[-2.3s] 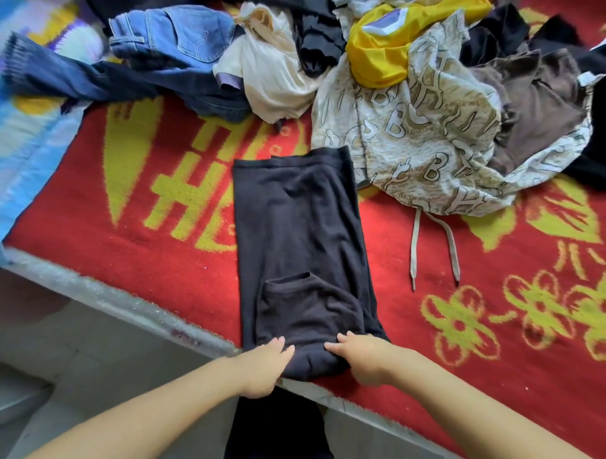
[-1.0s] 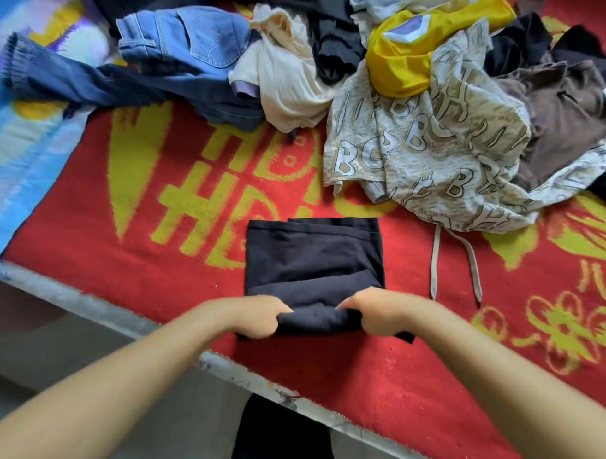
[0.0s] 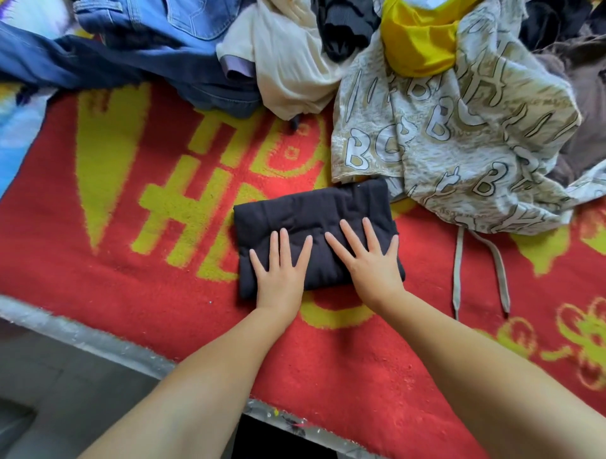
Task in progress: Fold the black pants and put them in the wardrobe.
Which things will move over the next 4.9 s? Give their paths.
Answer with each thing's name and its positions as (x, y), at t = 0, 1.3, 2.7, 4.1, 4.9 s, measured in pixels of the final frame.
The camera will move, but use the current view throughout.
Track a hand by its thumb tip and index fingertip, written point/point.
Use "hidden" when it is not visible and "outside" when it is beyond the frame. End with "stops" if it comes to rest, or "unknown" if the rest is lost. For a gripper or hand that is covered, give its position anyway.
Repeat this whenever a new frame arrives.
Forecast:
black pants: (317, 237) hidden outside outside outside

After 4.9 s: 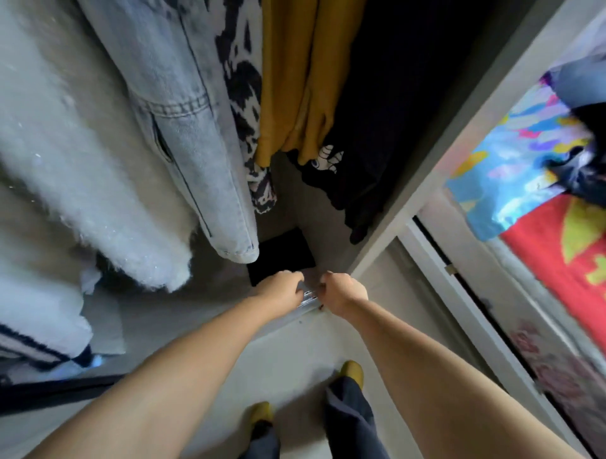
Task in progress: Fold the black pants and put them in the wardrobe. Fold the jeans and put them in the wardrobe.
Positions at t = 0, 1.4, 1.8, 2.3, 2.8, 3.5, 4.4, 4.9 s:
blue jeans: (582, 175) (582, 175) (582, 175) (582, 175) (593, 211) outside outside outside
left hand: (302, 288)/(301, 281) outside outside outside outside outside outside outside
right hand: (321, 286)/(322, 285) outside outside outside outside outside outside outside

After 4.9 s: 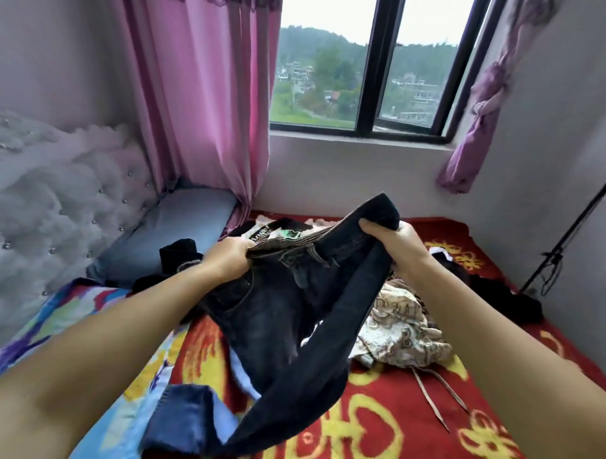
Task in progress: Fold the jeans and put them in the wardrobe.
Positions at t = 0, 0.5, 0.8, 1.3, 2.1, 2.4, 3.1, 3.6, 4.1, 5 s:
blue jeans: (294, 317) (333, 339) (413, 364) (431, 419) (428, 430) (427, 428) (392, 423) (389, 413) (384, 412) (364, 410)
left hand: (251, 259)/(257, 262) (340, 232)/(348, 233) (438, 283)/(445, 283) (495, 429)/(485, 394) (388, 392)/(378, 364) (382, 397)/(374, 369) (329, 364)/(324, 367) (295, 350)/(298, 343) (308, 358)/(306, 345) (254, 355)/(257, 350)
right hand: (356, 223)/(360, 223) (415, 316)/(406, 309) (515, 380)/(498, 367) outside (499, 389)/(507, 396) (500, 383)/(517, 370) (373, 376)/(372, 370) (391, 365)/(389, 364) (404, 375)/(399, 374) (318, 362)/(317, 340)

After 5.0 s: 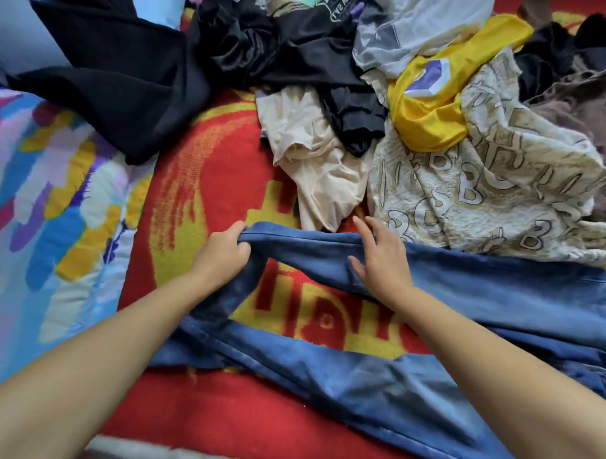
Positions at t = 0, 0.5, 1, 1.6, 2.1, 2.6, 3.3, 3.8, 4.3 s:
blue jeans: (417, 355) (391, 360) (386, 351) (385, 321) (389, 336) (400, 362) (403, 371) (376, 336) (374, 336)
left hand: (242, 243)/(249, 232) (212, 271)/(212, 261) (181, 212)/(180, 191) (179, 238)/(175, 248) (177, 292)/(188, 274) (186, 323)/(195, 313) (162, 371)/(158, 349) (157, 300)/(142, 299) (149, 337)/(132, 318)
right hand: (352, 259)/(357, 222) (304, 282)/(307, 267) (326, 242)/(325, 222) (329, 310)/(324, 288) (328, 351)/(312, 326) (333, 400)/(326, 360) (338, 394)/(327, 388) (337, 325)/(338, 314) (283, 407)/(289, 349)

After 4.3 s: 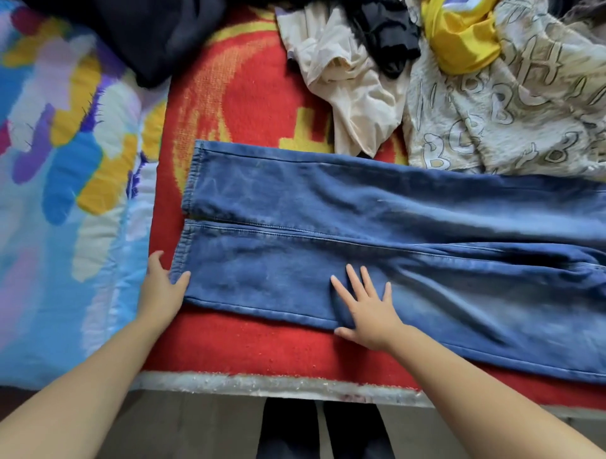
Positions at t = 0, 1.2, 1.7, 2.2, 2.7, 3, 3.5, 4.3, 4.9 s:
blue jeans: (421, 251) (399, 212) (406, 222) (390, 228) (405, 225) (436, 230) (475, 242) (481, 220) (503, 233)
left hand: (186, 276)/(163, 258) (221, 163)/(193, 161) (183, 184)/(182, 182) (186, 234)/(175, 228) (197, 234)/(194, 217) (334, 246)/(345, 219) (459, 281)/(478, 254) (461, 192)/(450, 161) (526, 257)/(470, 229)
right hand: (334, 327)/(333, 275) (391, 172)/(391, 167) (390, 178)/(394, 180) (357, 191)/(353, 189) (344, 198)/(342, 185) (443, 244)/(447, 225) outside outside outside

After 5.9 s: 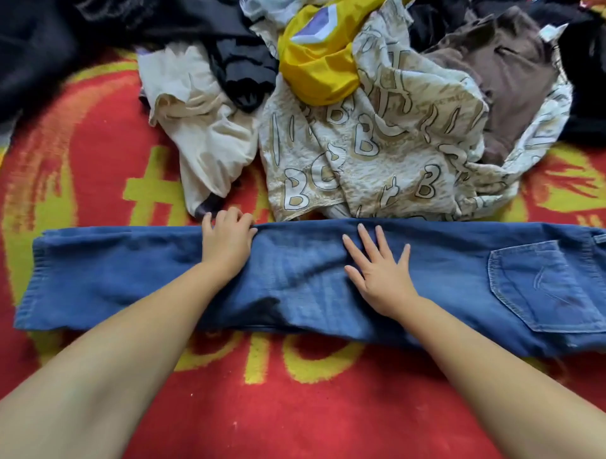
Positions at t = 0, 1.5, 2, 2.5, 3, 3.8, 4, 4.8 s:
blue jeans: (317, 279) (257, 276) (378, 288) (377, 288) (427, 292) (477, 288) (478, 288) (586, 290)
left hand: (252, 228)/(245, 224) (89, 235)/(93, 201) (215, 291)/(197, 251) (193, 265)/(180, 262) (266, 277)/(248, 224) (348, 286)/(327, 244) (341, 277)/(315, 239) (517, 241)/(514, 220)
right hand: (348, 263)/(349, 232) (125, 215)/(134, 223) (266, 286)/(280, 240) (241, 281)/(243, 242) (269, 244)/(280, 226) (391, 261)/(414, 229) (409, 258)/(426, 224) (541, 245)/(550, 211)

